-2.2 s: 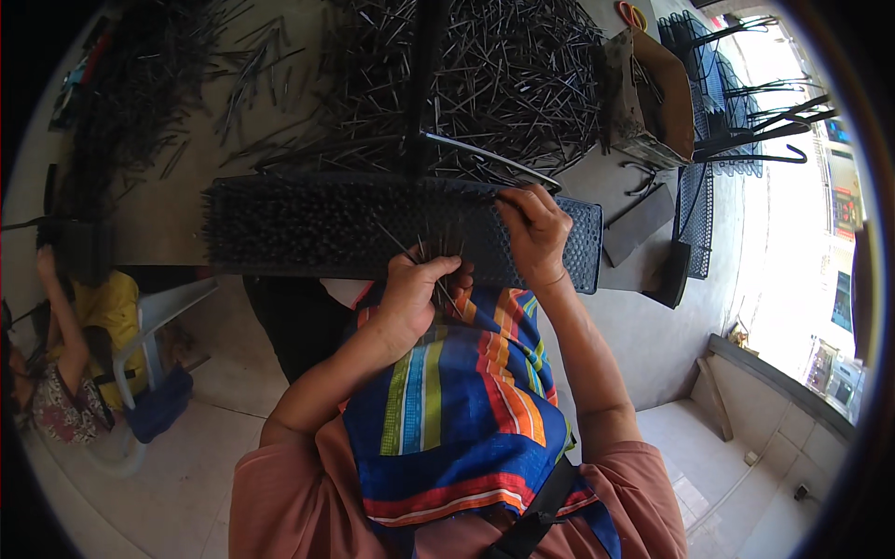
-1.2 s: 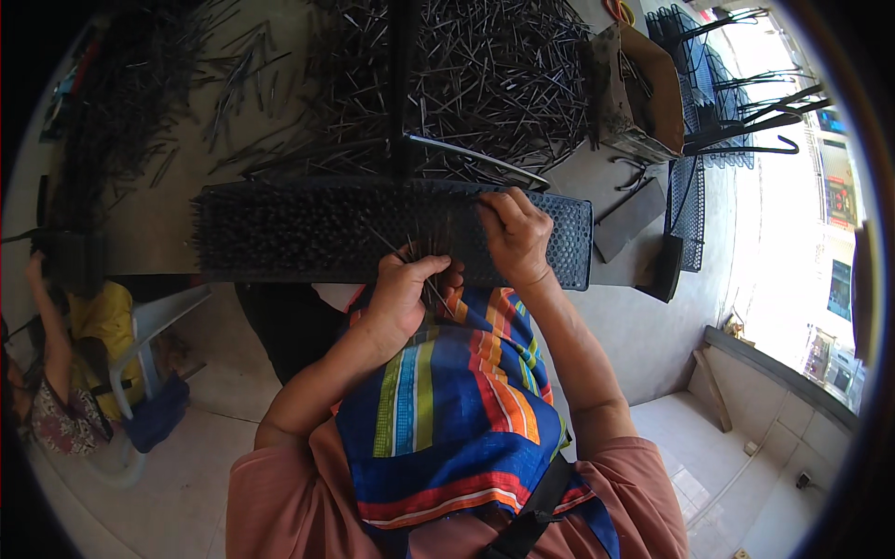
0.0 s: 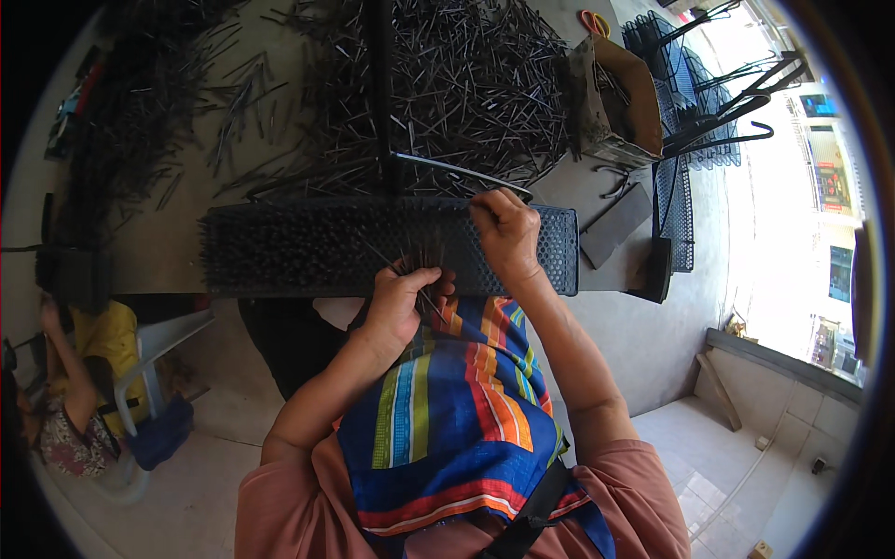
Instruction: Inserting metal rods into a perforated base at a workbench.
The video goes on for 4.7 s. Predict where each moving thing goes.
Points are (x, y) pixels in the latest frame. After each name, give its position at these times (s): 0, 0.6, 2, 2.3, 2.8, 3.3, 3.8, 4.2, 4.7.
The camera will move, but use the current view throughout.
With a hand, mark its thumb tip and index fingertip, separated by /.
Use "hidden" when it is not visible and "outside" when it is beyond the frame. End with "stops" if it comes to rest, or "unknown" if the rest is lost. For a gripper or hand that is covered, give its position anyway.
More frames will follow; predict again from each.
bundle of thin metal rods: (415, 267) (417, 265) (411, 276) (400, 275) (398, 277) (397, 277) (401, 271) stops
left hand: (436, 270)/(437, 262) (433, 269)/(437, 263) (435, 285)/(437, 271) (420, 279)/(426, 268) stops
right hand: (476, 209)/(478, 200) (465, 210)/(463, 197) (439, 246)/(437, 250) (457, 208)/(456, 204) (440, 219)/(439, 208) (420, 214)/(421, 204) (431, 231)/(432, 225) (455, 221)/(454, 219) (454, 214)/(457, 207)

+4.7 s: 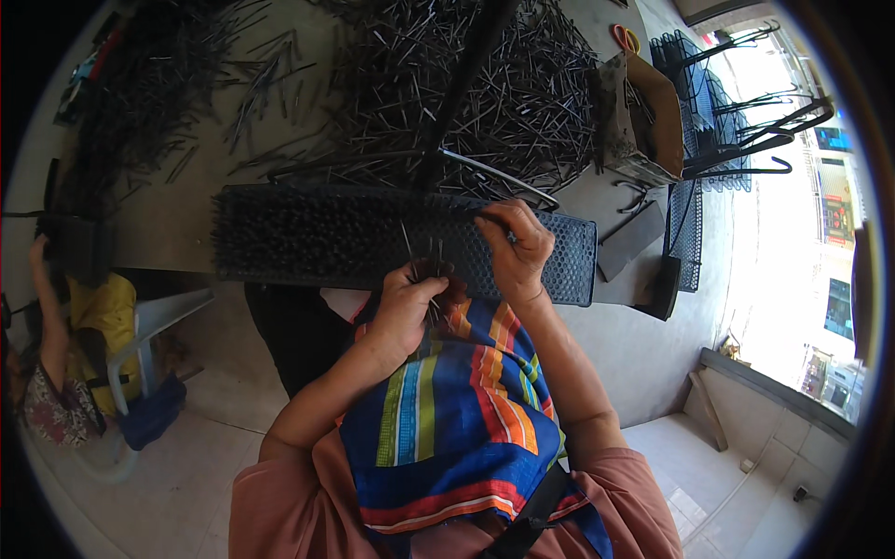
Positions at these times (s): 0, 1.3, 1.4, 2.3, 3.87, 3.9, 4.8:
bundle of thin metal rods: (427, 270) (434, 266) (433, 266) (436, 276) (444, 268) (448, 268) (466, 275)
left hand: (443, 279)/(452, 269) (444, 273)/(448, 265) (444, 274)/(448, 266) (447, 274)/(455, 267) (458, 268)/(464, 265) (461, 269)/(467, 266) (477, 269)/(483, 269)
right hand: (484, 218)/(488, 211) (464, 216)/(469, 210) (461, 224)/(464, 217) (499, 222)/(504, 215) (487, 247)/(490, 236) (484, 250)/(487, 240) (515, 225)/(520, 217)

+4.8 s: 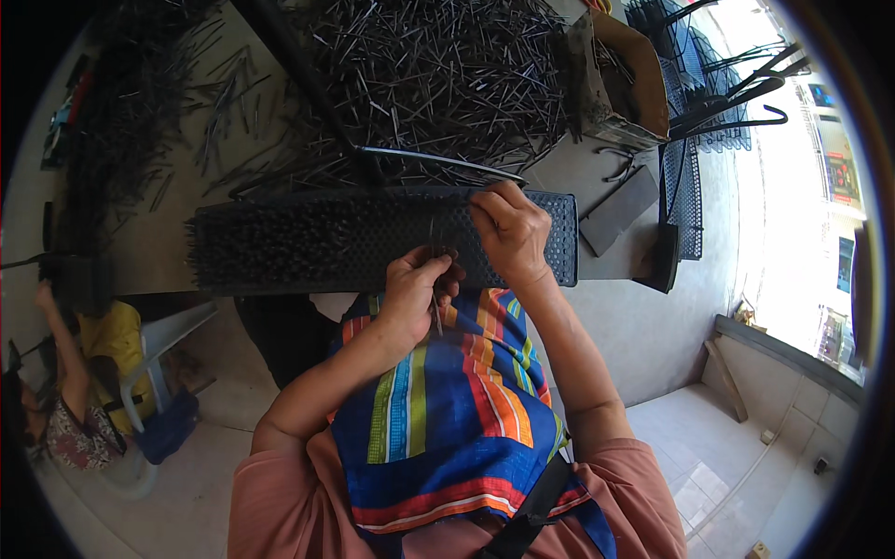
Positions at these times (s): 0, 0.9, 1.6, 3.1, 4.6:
bundle of thin metal rods: (435, 266) (456, 258) (457, 251) (494, 249) (499, 253)
left hand: (446, 258)/(453, 257) (461, 259)/(472, 256) (465, 251)/(478, 254) (500, 253)/(514, 268) (506, 253)/(515, 266)
right hand: (479, 208)/(482, 199) (513, 190)/(517, 188) (493, 212)/(496, 205) (498, 241)/(498, 243) (511, 218)/(513, 210)

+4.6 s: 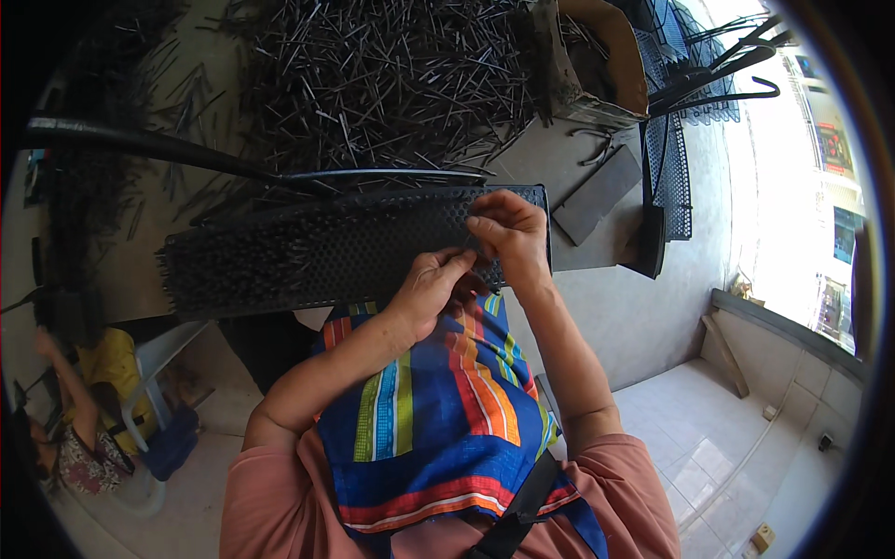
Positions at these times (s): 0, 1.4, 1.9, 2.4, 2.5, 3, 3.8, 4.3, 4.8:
left hand: (470, 255)/(481, 267) (468, 250)/(481, 241) (469, 256)/(482, 253) (469, 256)/(481, 252) (470, 256)/(483, 251) (476, 235)/(480, 226) (463, 255)/(470, 240) (244, 88)/(214, 57) (295, 103)/(290, 69)
right hand: (473, 217)/(475, 208) (489, 204)/(484, 187) (482, 210)/(487, 200) (489, 203)/(492, 198) (489, 206)/(495, 200) (524, 193)/(530, 189) (493, 205)/(497, 194) (500, 216)/(505, 200) (500, 219)/(502, 205)

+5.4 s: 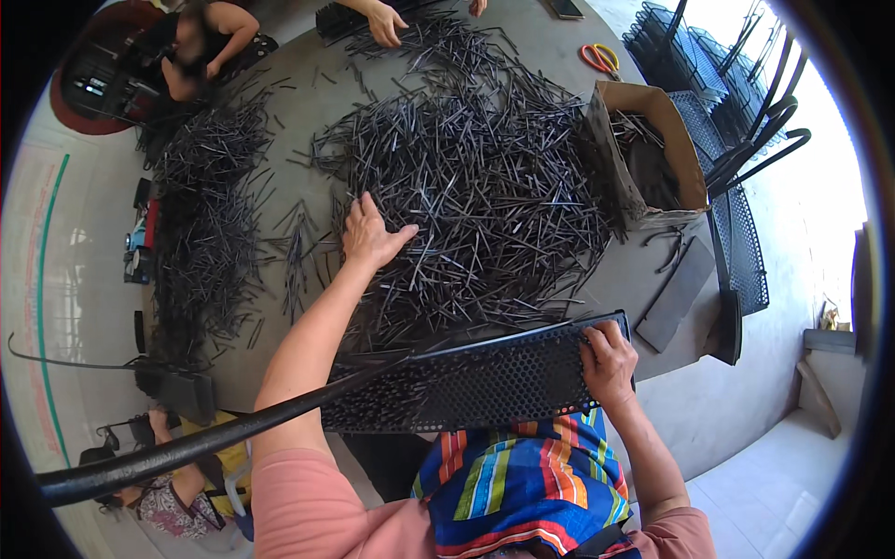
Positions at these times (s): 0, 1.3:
left hand: (407, 229)/(365, 191) (386, 258)/(345, 228)

